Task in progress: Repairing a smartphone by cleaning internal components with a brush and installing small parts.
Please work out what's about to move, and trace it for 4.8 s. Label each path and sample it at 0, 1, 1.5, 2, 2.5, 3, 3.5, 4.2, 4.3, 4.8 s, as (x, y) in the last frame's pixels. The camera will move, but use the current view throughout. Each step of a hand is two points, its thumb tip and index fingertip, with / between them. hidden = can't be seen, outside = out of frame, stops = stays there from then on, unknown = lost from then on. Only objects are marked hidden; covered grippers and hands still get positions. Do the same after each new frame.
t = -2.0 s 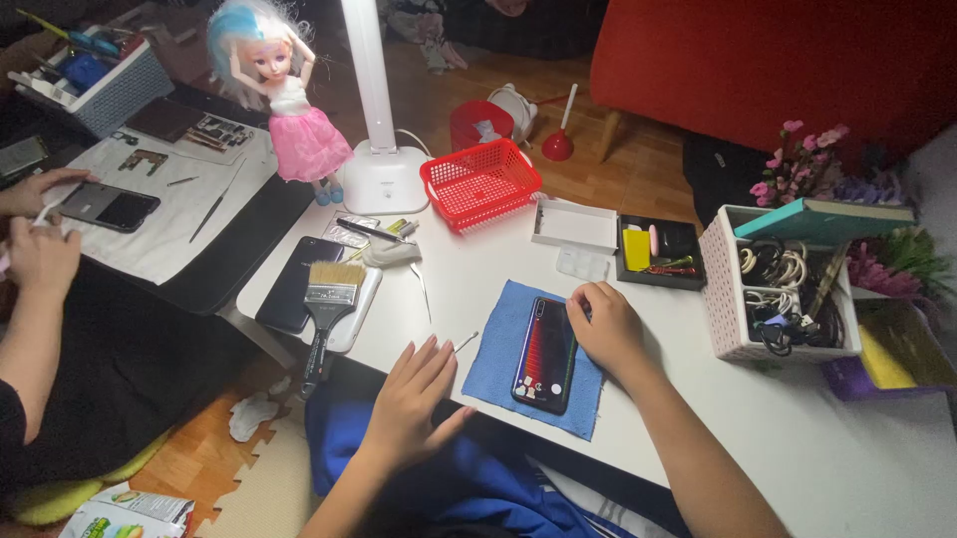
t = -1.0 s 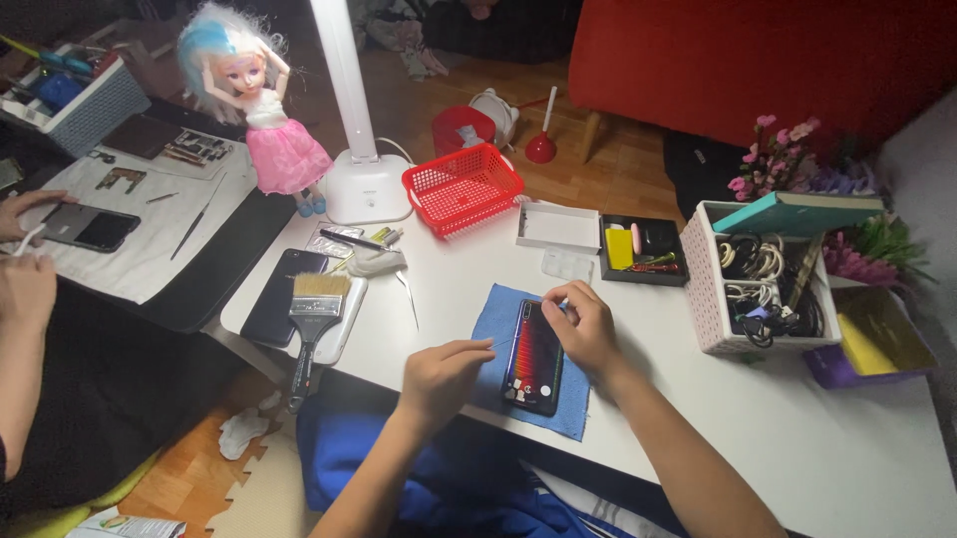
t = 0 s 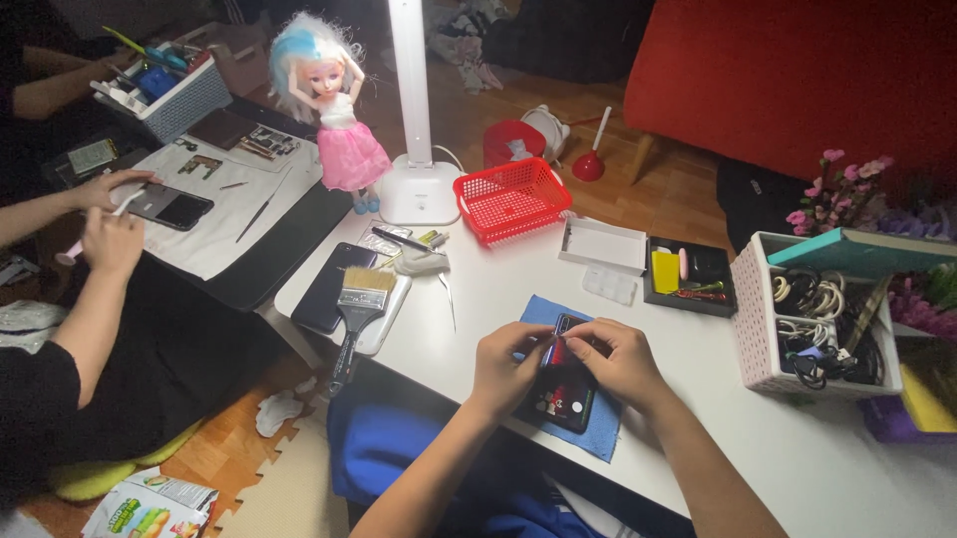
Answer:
thin metal pry tool: (559, 338) (613, 326) (605, 340) stops
left hand: (554, 340)/(555, 329) (589, 389)/(585, 352) (596, 415)/(589, 355) (596, 412)/(580, 347) stops
right hand: (567, 337)/(565, 338) (614, 321)/(613, 329) (610, 337)/(608, 335) (617, 332)/(619, 336) (620, 330)/(621, 333) (617, 330)/(618, 333) (619, 328)/(619, 331) (620, 327)/(620, 332) (620, 327)/(620, 331) (613, 334)/(614, 336)

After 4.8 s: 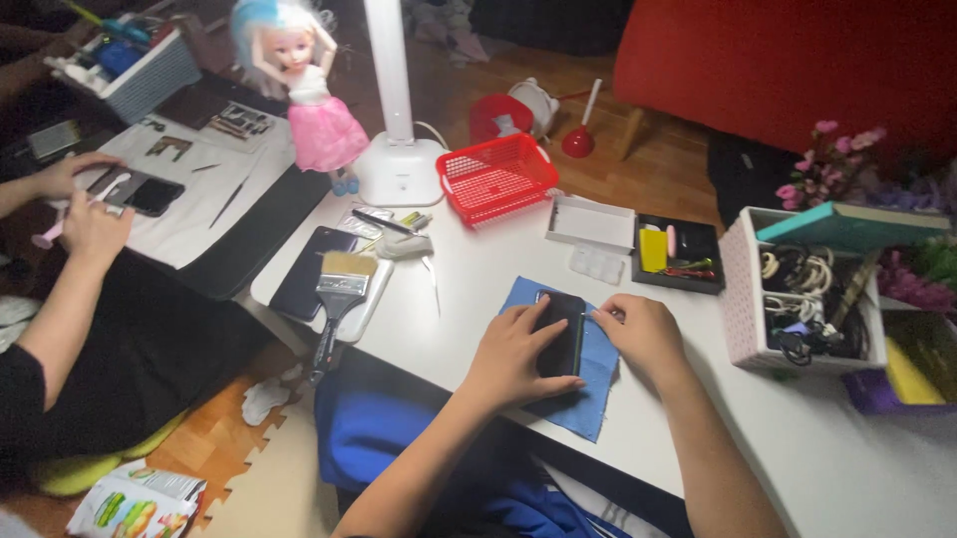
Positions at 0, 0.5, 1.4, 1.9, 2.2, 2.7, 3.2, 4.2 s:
right hand: (599, 313)/(600, 315) (600, 314)/(600, 318) (594, 318)/(599, 328) (594, 320)/(601, 330) (582, 323)/(590, 335) (595, 318)/(598, 328) stops

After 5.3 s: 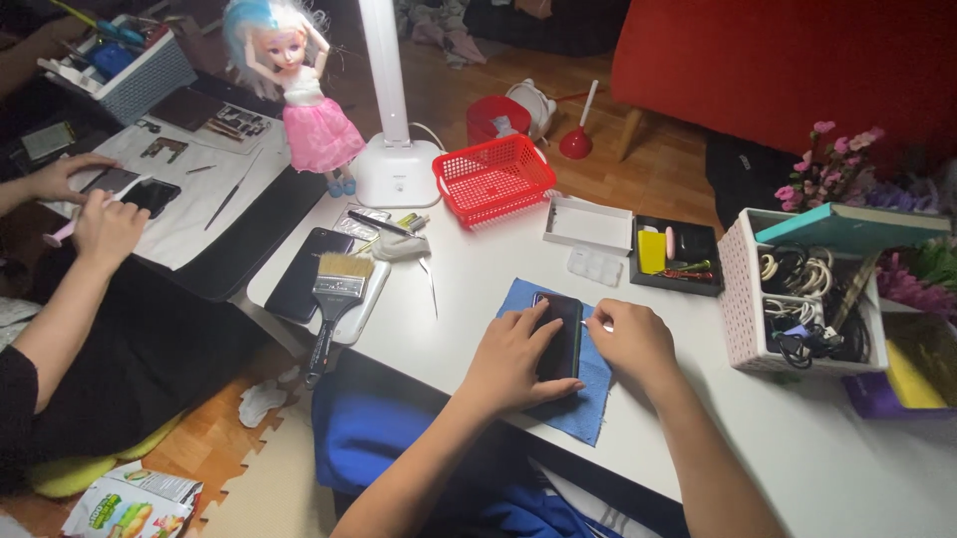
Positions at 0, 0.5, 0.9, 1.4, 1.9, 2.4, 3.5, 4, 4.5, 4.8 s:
black smartphone body: (558, 342) (558, 343) (559, 346) (557, 345) (556, 344) (556, 369) stops
glossy phone back cover: (558, 342) (558, 343) (559, 346) (557, 345) (556, 344) (556, 369) stops
left hand: (581, 385)/(559, 324) (580, 389)/(559, 324) (580, 394)/(561, 326) (578, 396)/(561, 329) (579, 390)/(559, 327) (587, 338)/(561, 303) (600, 328)/(566, 299) stops

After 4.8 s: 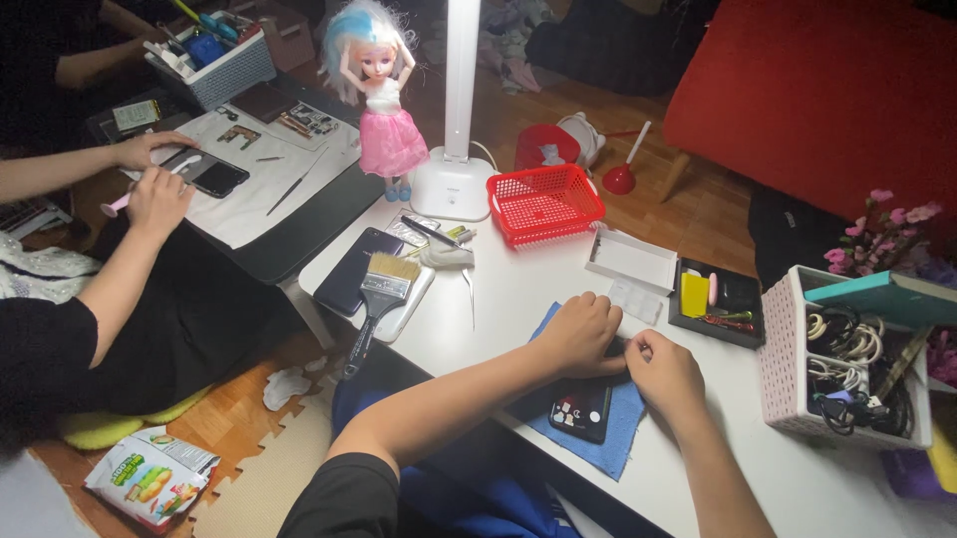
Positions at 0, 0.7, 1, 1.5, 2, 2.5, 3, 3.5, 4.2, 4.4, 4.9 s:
thin metal pry tool: (631, 345) (632, 344) (634, 343) (632, 343) (627, 347) (622, 355) (615, 367) (611, 398) (609, 434) (608, 436) (605, 447)
left hand: (633, 360)/(604, 328) (635, 360)/(599, 325) (633, 358)/(598, 324) (633, 355)/(600, 325) (612, 336)/(600, 327) stops
right hand: (635, 347)/(630, 357) (631, 345)/(631, 357) (631, 342)/(631, 354) (633, 342)/(632, 353) (624, 356)/(625, 358) (630, 363)/(621, 355) (631, 375)/(618, 368) (631, 407)/(613, 405) (619, 443)/(603, 445) (622, 445)/(603, 448) (622, 455)/(604, 452)

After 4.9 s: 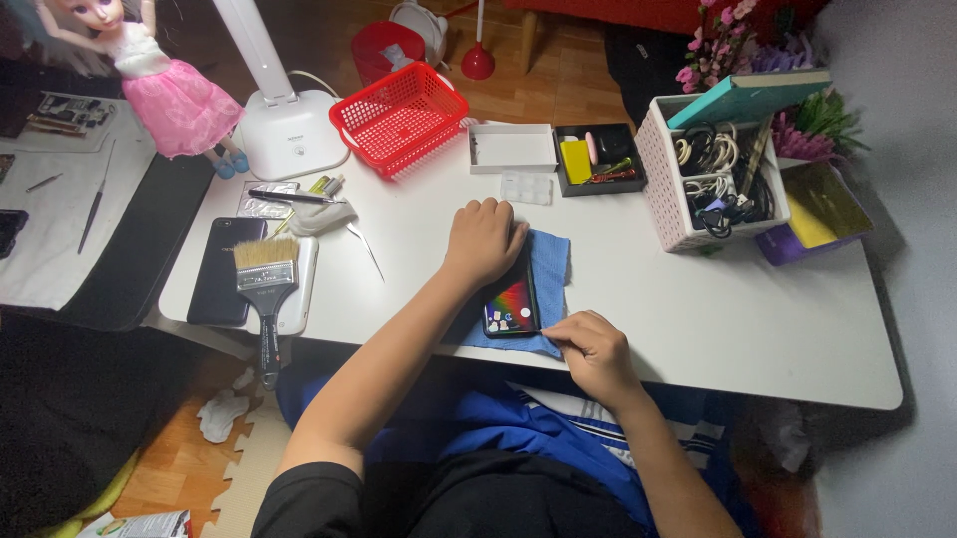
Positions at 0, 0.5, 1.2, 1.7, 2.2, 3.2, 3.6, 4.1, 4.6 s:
thin metal pry tool: (543, 332) (532, 340) (515, 355) (487, 355) (460, 368) (538, 378) (548, 338) (499, 367) (318, 292)
left hand: (523, 228)/(504, 227) (525, 225)/(504, 225) (527, 224)/(504, 224) (528, 225)/(506, 221) (529, 226)/(507, 222) (529, 217)/(503, 224) (523, 302)/(510, 308) (484, 395)/(487, 385) (321, 315)/(319, 307)
right hand: (559, 331)/(544, 337) (528, 350)/(536, 350) (510, 369)/(511, 359) (481, 369)/(482, 363) (458, 361)/(458, 352) (538, 372)/(539, 354) (536, 354)/(563, 297) (500, 371)/(499, 364) (519, 339)/(551, 298)

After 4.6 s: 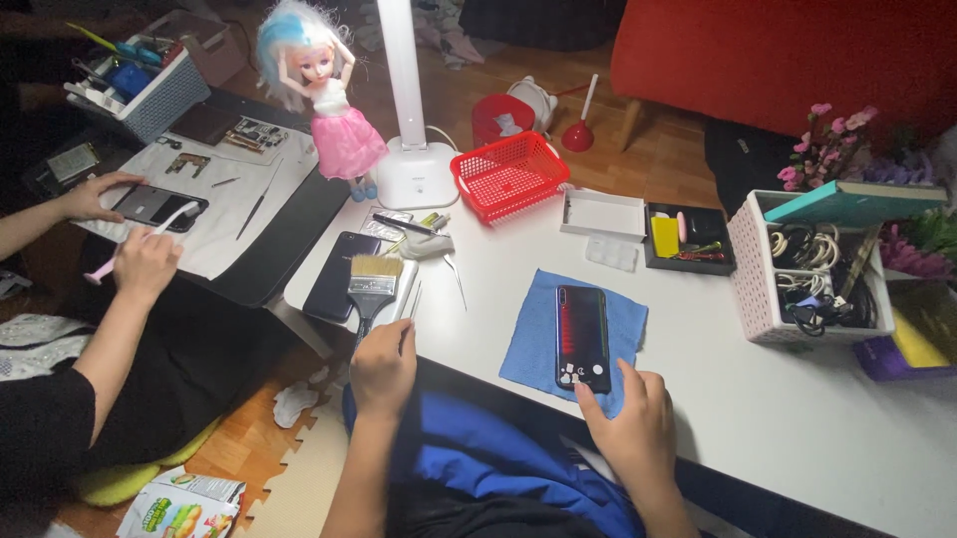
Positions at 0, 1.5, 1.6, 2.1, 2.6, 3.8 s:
glossy phone back cover: (582, 339) (588, 332) (589, 331) (587, 335) (504, 169) (480, 177)
left hand: (408, 329)/(408, 323) (577, 382)/(578, 358) (572, 377)/(576, 354) (569, 343)/(563, 333) (489, 191)/(484, 189) (461, 191)/(457, 176)
right hand: (582, 393)/(620, 361) (583, 383)/(615, 355) (582, 380)/(616, 354) (589, 386)/(612, 358) (600, 382)/(612, 361) (607, 384)/(615, 360)

